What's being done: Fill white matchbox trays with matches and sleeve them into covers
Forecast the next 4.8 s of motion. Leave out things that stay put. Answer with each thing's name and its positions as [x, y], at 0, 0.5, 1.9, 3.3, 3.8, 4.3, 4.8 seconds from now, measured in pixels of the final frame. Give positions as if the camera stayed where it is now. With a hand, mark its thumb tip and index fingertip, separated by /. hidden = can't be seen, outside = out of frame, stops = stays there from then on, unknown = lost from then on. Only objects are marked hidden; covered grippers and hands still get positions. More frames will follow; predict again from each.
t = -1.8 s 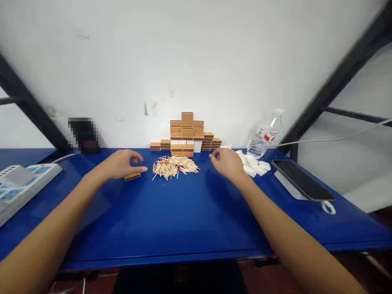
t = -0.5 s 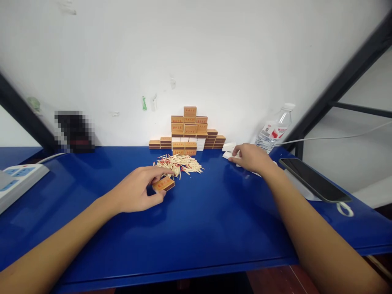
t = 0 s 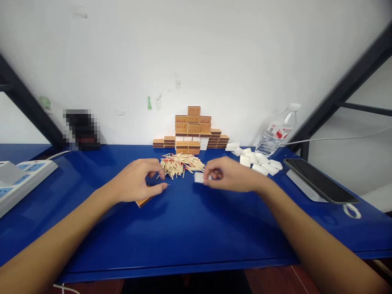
white matchbox tray: [200, 177] [185, 191] stops
small bunch of red-tipped matches: hidden [196, 165] [185, 180] [183, 190] stops
left hand: [167, 185]/[163, 182] [182, 198]/[183, 189] [179, 195]/[178, 186] [179, 195]/[175, 189] stops
right hand: [208, 182]/[207, 185] [196, 164]/[205, 164] [185, 183]/[191, 187] [187, 187]/[189, 188] [190, 189]/[190, 192] [188, 190]/[188, 193] [189, 189]/[191, 193]

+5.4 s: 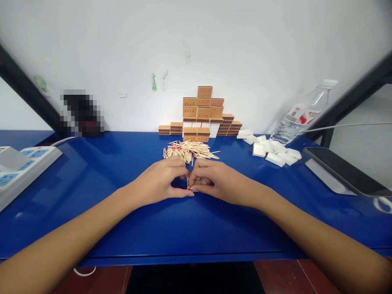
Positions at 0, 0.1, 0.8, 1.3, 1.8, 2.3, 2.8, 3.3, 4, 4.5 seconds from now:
small bunch of red-tipped matches: hidden hidden hidden hidden hidden hidden [201, 160] [200, 160] [202, 161] [193, 178]
left hand: [195, 194]/[186, 186] [195, 195]/[185, 186] [192, 193]/[186, 183] [191, 190]/[184, 181] [193, 192]/[186, 182] [196, 193]/[191, 183] [193, 190]/[190, 181] [194, 187]/[190, 178] [191, 185]/[187, 177] [192, 186]/[186, 179]
right hand: [194, 190]/[192, 191] [194, 189]/[193, 190] [196, 171]/[190, 171] [192, 179]/[193, 180] [194, 184]/[195, 184] [207, 159]/[209, 159] [200, 162]/[203, 164] [203, 159]/[205, 162] [207, 161]/[211, 165] [197, 178]/[200, 182]

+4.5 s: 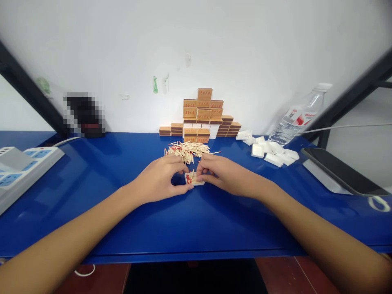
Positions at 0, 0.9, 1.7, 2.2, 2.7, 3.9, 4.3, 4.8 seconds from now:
white matchbox tray: [194, 179] [195, 181] [189, 168] [184, 164] [192, 176] [195, 182] stops
single wooden match: hidden hidden [193, 178] [199, 173] [194, 174] hidden hidden hidden
left hand: [192, 184]/[187, 178] [193, 187]/[189, 180] [185, 173]/[181, 166] [181, 169]/[178, 161] [190, 181]/[187, 174] [192, 189]/[188, 181] stops
right hand: [198, 177]/[200, 181] [199, 177]/[199, 180] [202, 156]/[206, 163] [205, 171]/[208, 176] [199, 170]/[201, 173] [214, 152]/[215, 154] [210, 158]/[212, 156] [216, 158]/[217, 160]

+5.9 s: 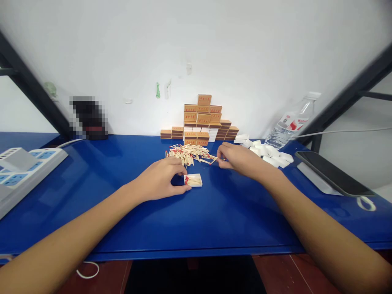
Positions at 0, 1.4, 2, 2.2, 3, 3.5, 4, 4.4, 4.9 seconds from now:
small bunch of red-tipped matches: [212, 159] [196, 174] [194, 175] [194, 174] [192, 175] hidden hidden hidden hidden
right hand: [221, 160]/[221, 160] [204, 166]/[208, 168] [199, 183]/[196, 167] [202, 177]/[197, 173] [204, 172]/[204, 176] [201, 174]/[199, 178] [197, 179]/[196, 181] [200, 177]/[199, 181] [198, 181]/[203, 181]

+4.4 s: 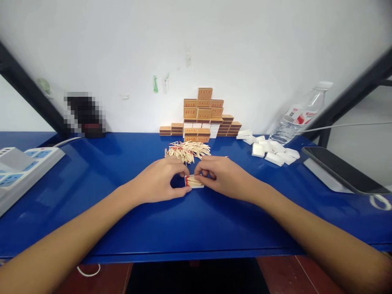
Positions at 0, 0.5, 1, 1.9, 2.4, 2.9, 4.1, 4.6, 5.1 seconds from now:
single wooden match: [224, 157] [224, 157] [224, 157] [224, 157] [207, 167] hidden hidden hidden hidden
right hand: [201, 176]/[199, 179] [199, 179]/[204, 179] [199, 180]/[204, 182] [200, 183]/[203, 187] [209, 168]/[208, 168] [207, 156]/[204, 157] [221, 155]/[220, 152] [212, 152]/[208, 153] [193, 166]/[197, 166]

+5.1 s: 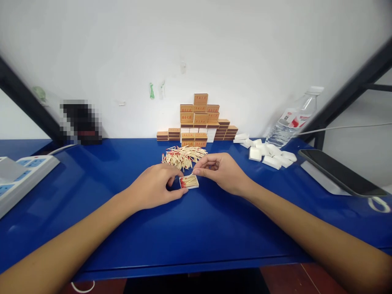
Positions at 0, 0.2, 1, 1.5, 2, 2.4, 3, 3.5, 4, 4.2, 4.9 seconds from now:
small bunch of red-tipped matches: hidden hidden hidden [200, 164] [201, 166] [191, 181] hidden hidden hidden hidden hidden
left hand: [186, 189]/[183, 183] [187, 189]/[182, 183] [187, 191]/[185, 184] [188, 191]/[185, 184] [186, 189]/[182, 182] [187, 190]/[183, 184] [189, 193]/[187, 185] [188, 185]/[183, 181] [187, 182]/[184, 176] [186, 181]/[182, 176] [188, 189]/[183, 184]
right hand: [190, 172]/[195, 172] [191, 178]/[194, 180] [195, 173]/[200, 177] [203, 165]/[207, 167] [205, 164]/[209, 168] [195, 181]/[197, 181] [197, 174]/[191, 174] [193, 165]/[197, 165] [195, 165]/[198, 170] [200, 174]/[210, 177] [195, 180]/[199, 183]

